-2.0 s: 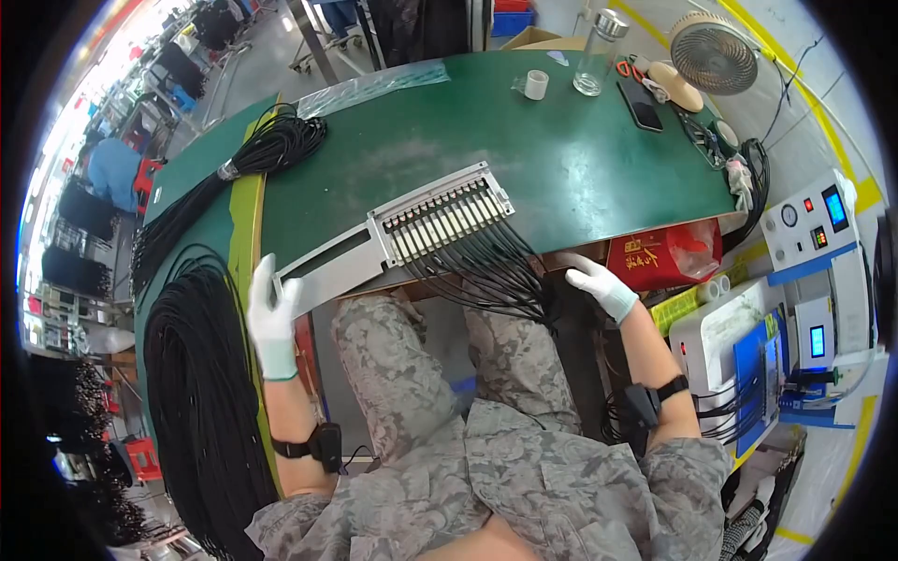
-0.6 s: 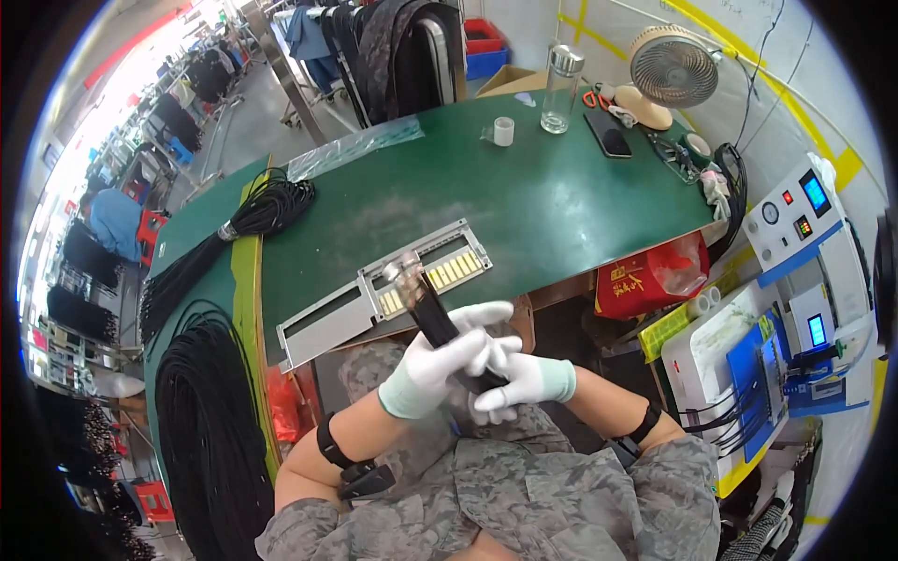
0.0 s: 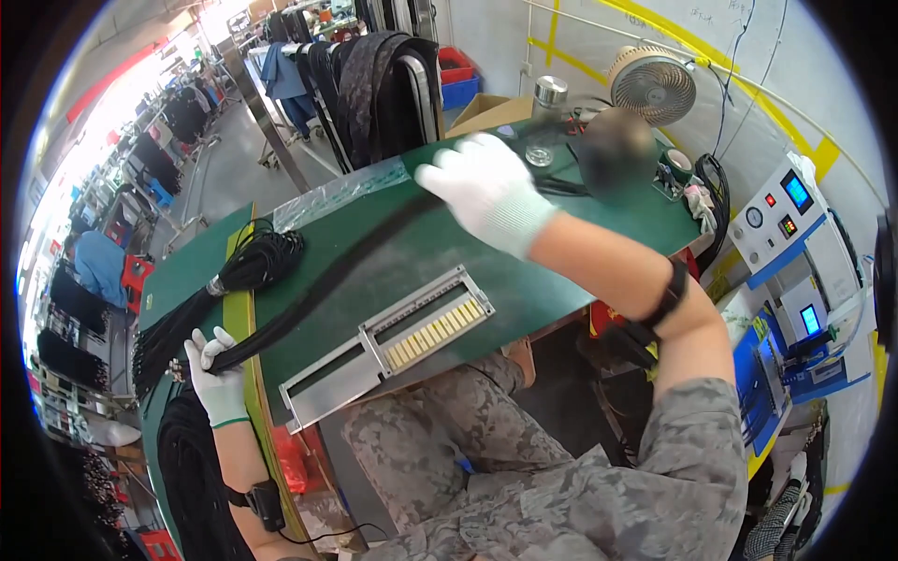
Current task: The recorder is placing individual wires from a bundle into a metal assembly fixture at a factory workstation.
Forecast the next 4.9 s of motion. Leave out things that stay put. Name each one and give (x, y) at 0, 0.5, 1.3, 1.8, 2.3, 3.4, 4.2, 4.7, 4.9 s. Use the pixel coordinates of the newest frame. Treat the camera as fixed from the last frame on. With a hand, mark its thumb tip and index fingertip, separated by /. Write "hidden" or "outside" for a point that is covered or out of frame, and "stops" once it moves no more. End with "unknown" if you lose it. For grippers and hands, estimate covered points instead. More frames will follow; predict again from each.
bundle of black cables: (400, 222) (388, 235) (384, 222) (401, 216) (410, 202) (421, 184) stops
small white plastic cup: (490, 167) (490, 167) (490, 167) (510, 178) (536, 187) (630, 187) stops
left hand: (186, 340)/(191, 333) (269, 287)/(288, 282) (258, 296)/(278, 291) (259, 280)/(279, 280) (260, 257)/(282, 259) (246, 277)/(266, 267) (459, 299)/(459, 289) (528, 389)/(528, 385) (527, 407)/(528, 403)
right hand: (450, 190)/(438, 182) (358, 208)/(352, 195) (283, 241)/(285, 221) (514, 194)/(517, 173) (530, 200)/(536, 171) (514, 300)/(526, 267) (711, 469)/(733, 466) (715, 463)/(734, 458) (732, 446)/(743, 438)

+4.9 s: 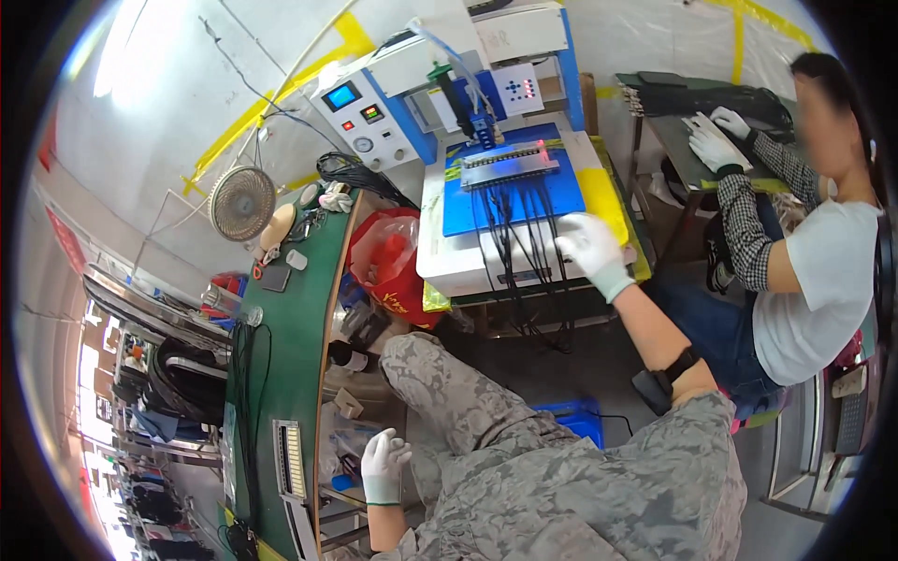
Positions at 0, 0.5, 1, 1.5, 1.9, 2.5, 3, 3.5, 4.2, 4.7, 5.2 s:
dirty white glove rag with pink cuff: (335, 198) (335, 198) (330, 196) (473, 156) (495, 144) (530, 177) (532, 193) (408, 217) (449, 176) stops
left hand: (381, 436)/(389, 431) (416, 461)/(426, 454) (406, 442)/(416, 436) (421, 411)/(434, 407) (426, 402)/(438, 398) (430, 384)/(443, 383) (412, 298)/(422, 286) (399, 208)/(415, 206) (429, 158)/(437, 163) (429, 165)/(439, 163) (430, 168)/(440, 165)
right hand: (556, 243)/(561, 222) (336, 228)/(335, 218) (340, 200)/(345, 195) (482, 148)/(477, 142) (496, 155)/(486, 151) (542, 181)/(531, 182) (546, 199)/(532, 193) (624, 236)/(625, 205) (594, 258)/(598, 237) (589, 256)/(594, 238) unknown

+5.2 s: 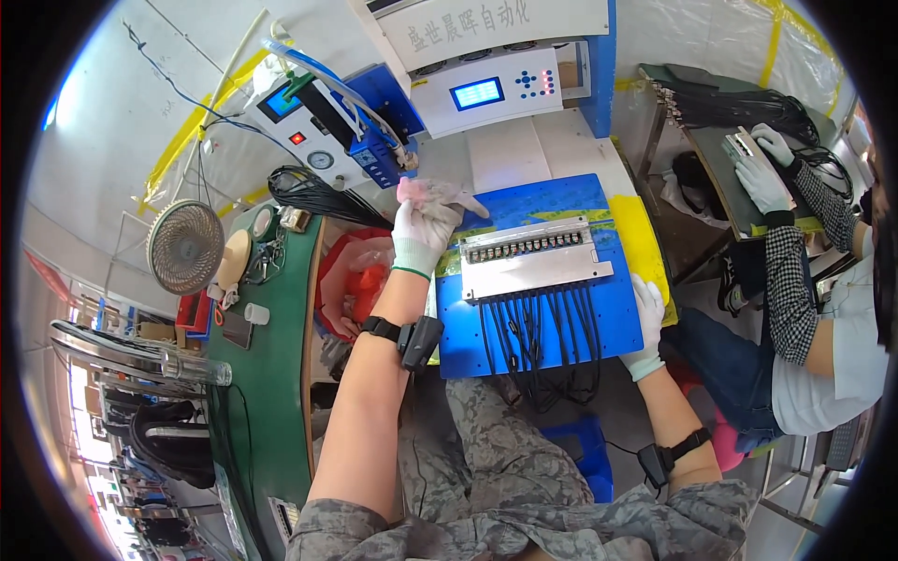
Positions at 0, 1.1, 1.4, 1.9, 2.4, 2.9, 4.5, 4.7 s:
hinged metal fixture with yellow slots: (285, 520) (285, 520) (285, 520) (285, 520) (285, 520) (285, 520) (285, 520) (308, 556)
dirty white glove rag with pink cuff: (436, 199) (309, 236) stops
left hand: (410, 187)/(424, 184) (236, 295)/(240, 285) (299, 370)/(311, 355) (396, 474)/(401, 463) (428, 546)/(419, 537) (420, 526)/(421, 520) outside outside

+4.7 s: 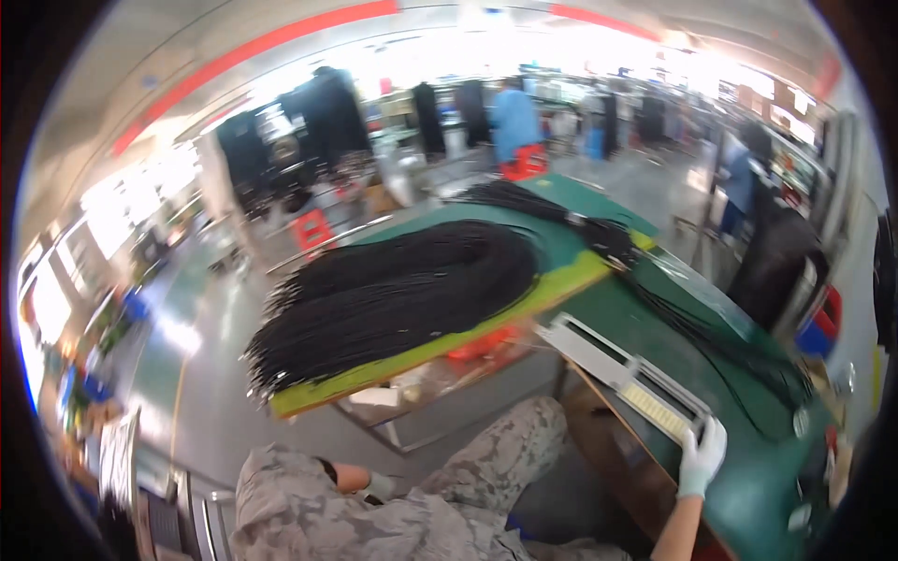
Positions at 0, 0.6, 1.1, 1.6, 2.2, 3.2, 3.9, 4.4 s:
hinged metal fixture with yellow slots: (629, 376) (619, 380) (623, 380) (622, 380) (603, 380) stops
left hand: (407, 492)/(406, 492) (584, 357)/(588, 328) (606, 366)/(610, 343) (596, 368)/(600, 347) (514, 380)/(516, 359) (475, 241)/(479, 246) stops
right hand: (688, 435)/(706, 418) (704, 437)/(712, 427) (707, 450)/(724, 439) (716, 434)/(726, 431) (685, 347)/(695, 342) (713, 392)/(716, 387) stops

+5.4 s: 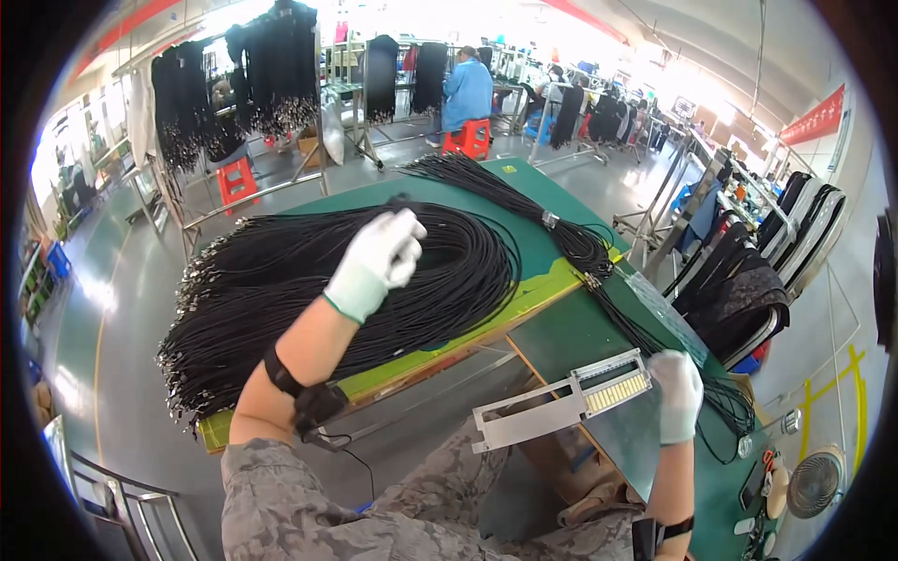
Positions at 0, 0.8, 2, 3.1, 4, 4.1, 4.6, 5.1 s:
hinged metal fixture with yellow slots: (577, 398) (577, 398) (577, 398) (596, 380) (577, 429) (581, 433) (590, 437) (590, 437)
looped bundle of black cables: (400, 210) (405, 277) (713, 462) (713, 529) (704, 487) (703, 482) (703, 472) (703, 472)
single black cable with connector: hidden hidden hidden hidden hidden hidden (631, 419) (617, 433)
left hand: (407, 219)/(414, 237) (379, 250)/(380, 222) unknown
right hand: (680, 362)/(659, 359) (448, 296)/(435, 312) (696, 441)/(684, 442) (637, 427)/(641, 424) (641, 445)/(654, 435) (634, 447)/(650, 434) (638, 428)/(649, 420) (618, 439)/(625, 436)

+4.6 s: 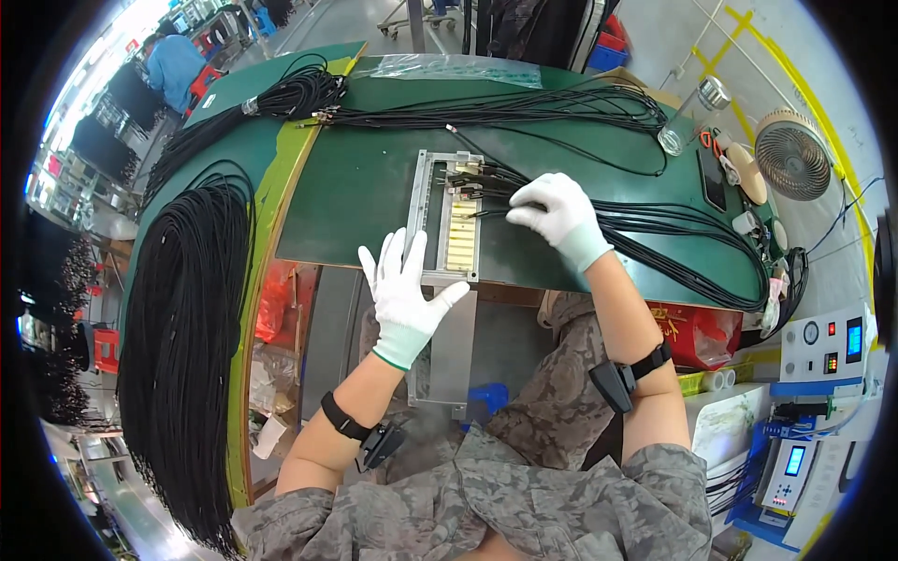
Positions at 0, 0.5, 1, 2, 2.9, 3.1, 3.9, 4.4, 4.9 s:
single black cable with connector: (491, 213) (478, 249) (448, 253) (475, 258) (465, 265) stops
single black cable with connector: hidden hidden hidden hidden (466, 237) (459, 257) (456, 247) (459, 250) (465, 255)
left hand: (463, 289)/(422, 234) (458, 261)/(439, 243) (409, 250)/(405, 250) (462, 284)/(459, 251) (439, 243)/(431, 240) (444, 255)/(435, 259) (407, 253)/(408, 243) (417, 256)/(417, 240) (453, 266)/(445, 248)
right hand: (514, 212)/(521, 194) (494, 246)/(501, 237) (483, 255)/(488, 252) (489, 255)/(494, 250) (489, 236)/(497, 224) (465, 264)/(469, 248) (488, 241)/(492, 239) (483, 246)/(488, 243) (489, 229)/(493, 218)

